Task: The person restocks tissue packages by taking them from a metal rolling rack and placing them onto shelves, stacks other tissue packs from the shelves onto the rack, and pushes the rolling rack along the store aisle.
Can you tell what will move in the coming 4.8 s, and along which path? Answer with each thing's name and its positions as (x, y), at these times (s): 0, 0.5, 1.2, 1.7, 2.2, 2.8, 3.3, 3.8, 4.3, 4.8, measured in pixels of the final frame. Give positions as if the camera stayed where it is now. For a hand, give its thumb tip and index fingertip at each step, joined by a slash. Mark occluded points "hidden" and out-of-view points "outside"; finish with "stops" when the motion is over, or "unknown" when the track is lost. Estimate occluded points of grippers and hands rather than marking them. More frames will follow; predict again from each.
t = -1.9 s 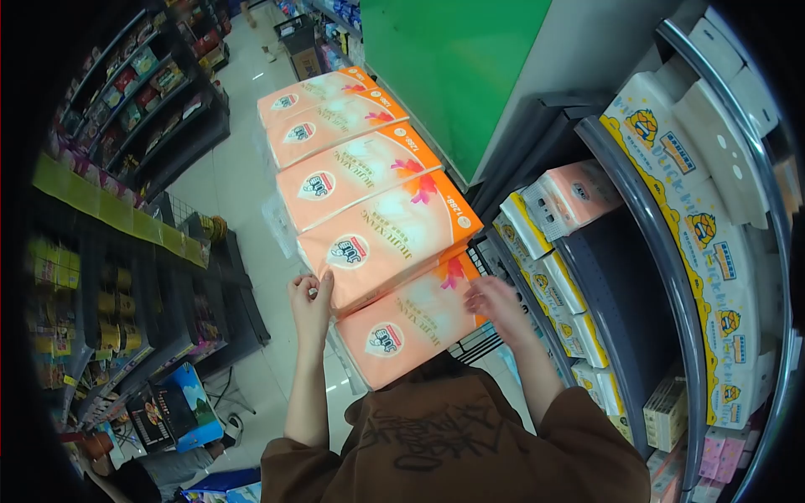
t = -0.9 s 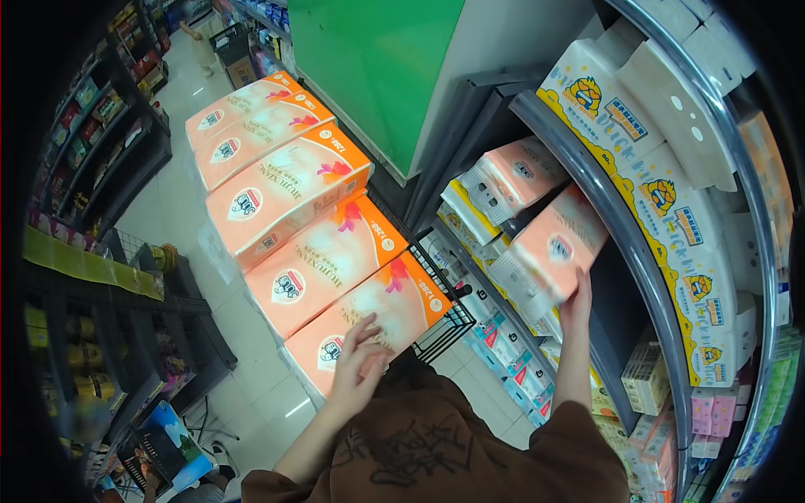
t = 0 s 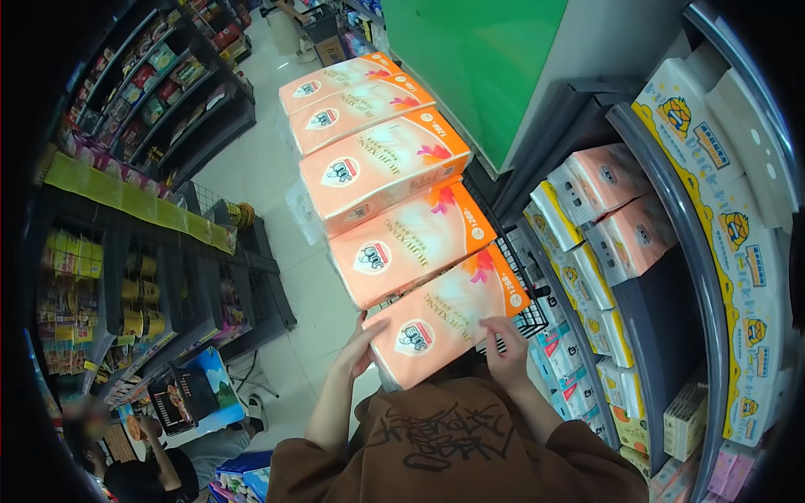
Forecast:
peach-orange tissue pack: (445, 314) (450, 310) (647, 349) (650, 294) (658, 299) stops
peach-orange tissue pack: (410, 244) (410, 244) (410, 244) (410, 244) (412, 240) (472, 287) (535, 347) (580, 401) (652, 377) (671, 350)
peach-orange tissue pack: (382, 167) (382, 167) (382, 167) (382, 167) (382, 167) (382, 167) (382, 167) (382, 167) (391, 199) (431, 241)
peach-orange tissue pack: hidden hidden hidden hidden hidden (396, 209) (396, 209) (396, 209) (410, 237) (399, 309)
left hand: (385, 320)/(381, 312) (353, 350)/(362, 319) (531, 360)/(541, 346) (440, 322)/(436, 311) (369, 266)/(368, 263) (388, 382)/(389, 341) (310, 199)/(324, 201) (314, 209)/(334, 206) (343, 267)/(350, 255) (334, 333)/(345, 309)
right hand: (492, 330)/(487, 325) (472, 386)/(483, 352) (643, 388)/(647, 374) (665, 301)/(670, 294) (615, 342)/(620, 329) (424, 380)/(438, 342) (522, 418)/(525, 397) (571, 448)/(571, 428) (662, 419)/(662, 404) (665, 371)/(678, 362)

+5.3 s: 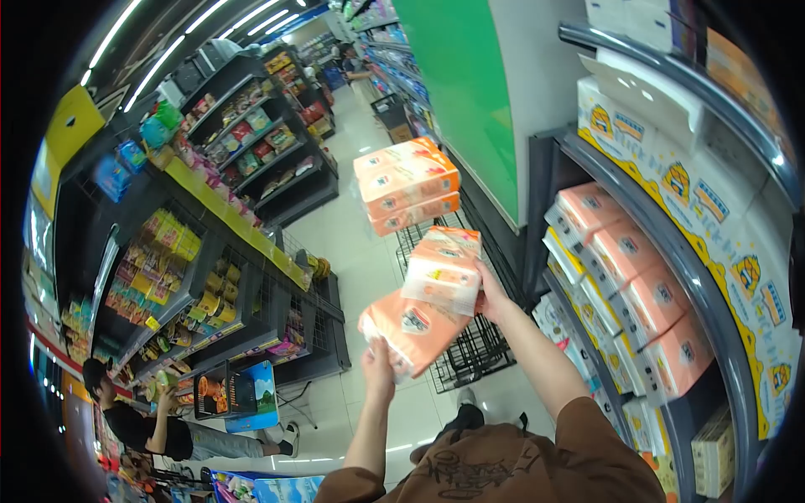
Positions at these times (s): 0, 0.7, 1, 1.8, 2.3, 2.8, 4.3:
peach-orange tissue pack: (444, 269) (596, 383) (655, 465) (610, 254) (576, 199) stops
peach-orange tissue pack: (413, 329) (454, 288) (547, 336) (484, 358) (467, 322) (579, 318) hidden
left hand: (379, 339)/(390, 337) (332, 307)/(352, 280) (464, 308)/(494, 289) (413, 390)/(411, 354) (394, 351)/(399, 319) (516, 327)/(527, 329) (367, 205)/(381, 218)
right hand: (476, 257)/(459, 267) (625, 446)/(627, 413) outside/(648, 495) (647, 261)/(642, 254) (577, 298)/(569, 302) (580, 340)/(582, 329) (548, 376)/(554, 372)

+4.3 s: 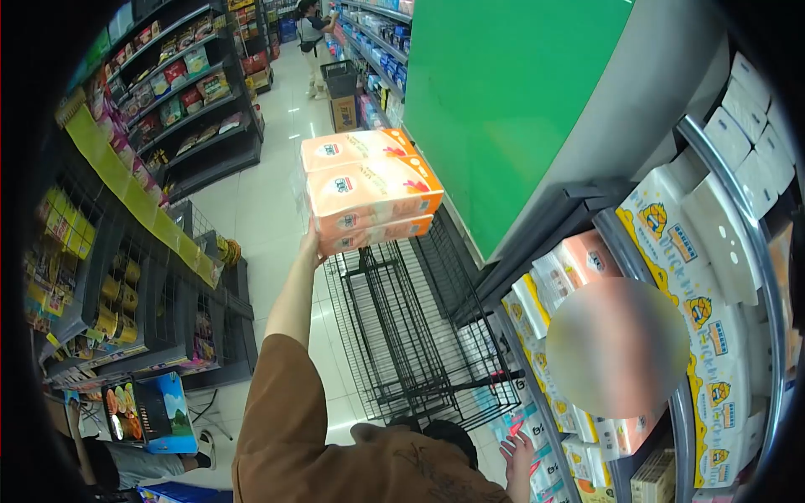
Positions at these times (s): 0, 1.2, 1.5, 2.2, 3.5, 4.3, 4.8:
peach-orange tissue pack: (374, 191) (433, 308) (437, 315) (570, 424) (620, 374) stops
peach-orange tissue pack: (377, 231) (389, 331) (403, 293) (493, 337) (611, 459) (638, 423) (631, 426)
left hand: (313, 214)/(326, 231) (364, 370)/(361, 358) (398, 354)/(385, 337) (462, 396)/(459, 363) (592, 478)/(592, 456) (373, 473)/(370, 470) (312, 459)/(313, 455)
right hand: (515, 439)/(518, 432) (451, 343)/(448, 330) (468, 353)/(464, 339) (571, 492)/(589, 464) outside/(617, 483) (623, 451)/(636, 455) (360, 440)/(365, 425)

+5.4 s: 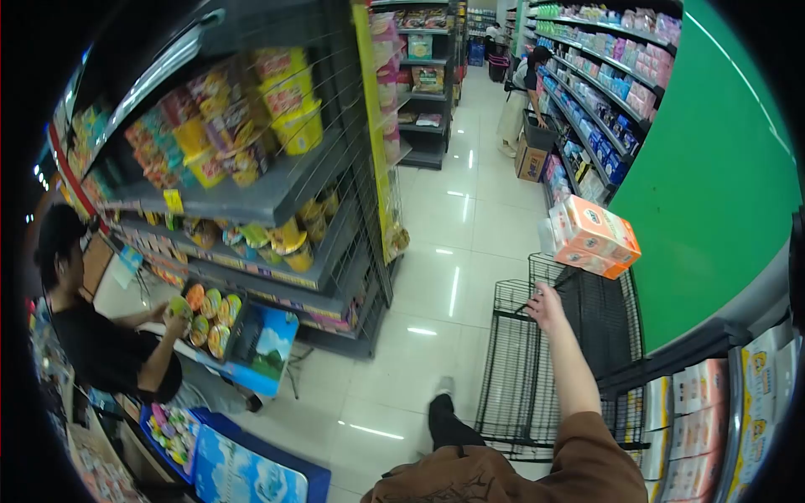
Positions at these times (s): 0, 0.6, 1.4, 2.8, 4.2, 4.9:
peach-orange tissue pack: (596, 229) (596, 229) (601, 230) outside outside hidden
peach-orange tissue pack: (589, 259) (589, 259) (554, 243) outside outside outside

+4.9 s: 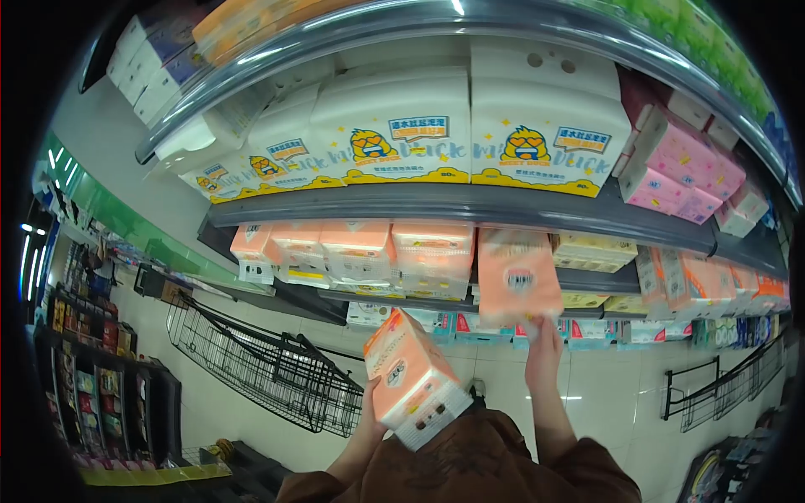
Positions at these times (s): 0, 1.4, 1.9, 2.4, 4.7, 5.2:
peach-orange tissue pack: (518, 277) (503, 285) (503, 285) (503, 285) hidden hidden
peach-orange tissue pack: (415, 377) (512, 250) (515, 243) (518, 237) (518, 237) hidden
left hand: (379, 379)/(398, 371) (402, 428)/(396, 420) unknown
right hand: (547, 322)/(533, 320) (535, 268)/(547, 254) unknown

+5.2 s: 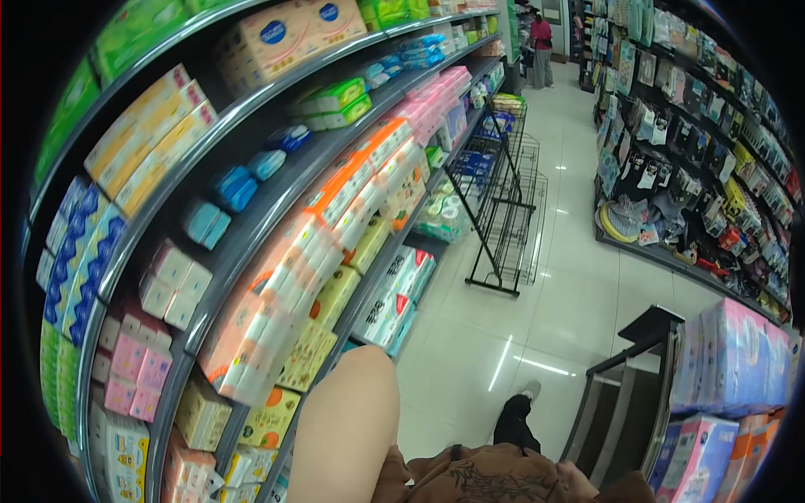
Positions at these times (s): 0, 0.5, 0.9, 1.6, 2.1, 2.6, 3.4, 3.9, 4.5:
black wire rolling rack: (503, 207) (503, 207) (503, 207) (503, 207) (503, 207) (503, 207) (486, 188) (490, 196) (481, 219)

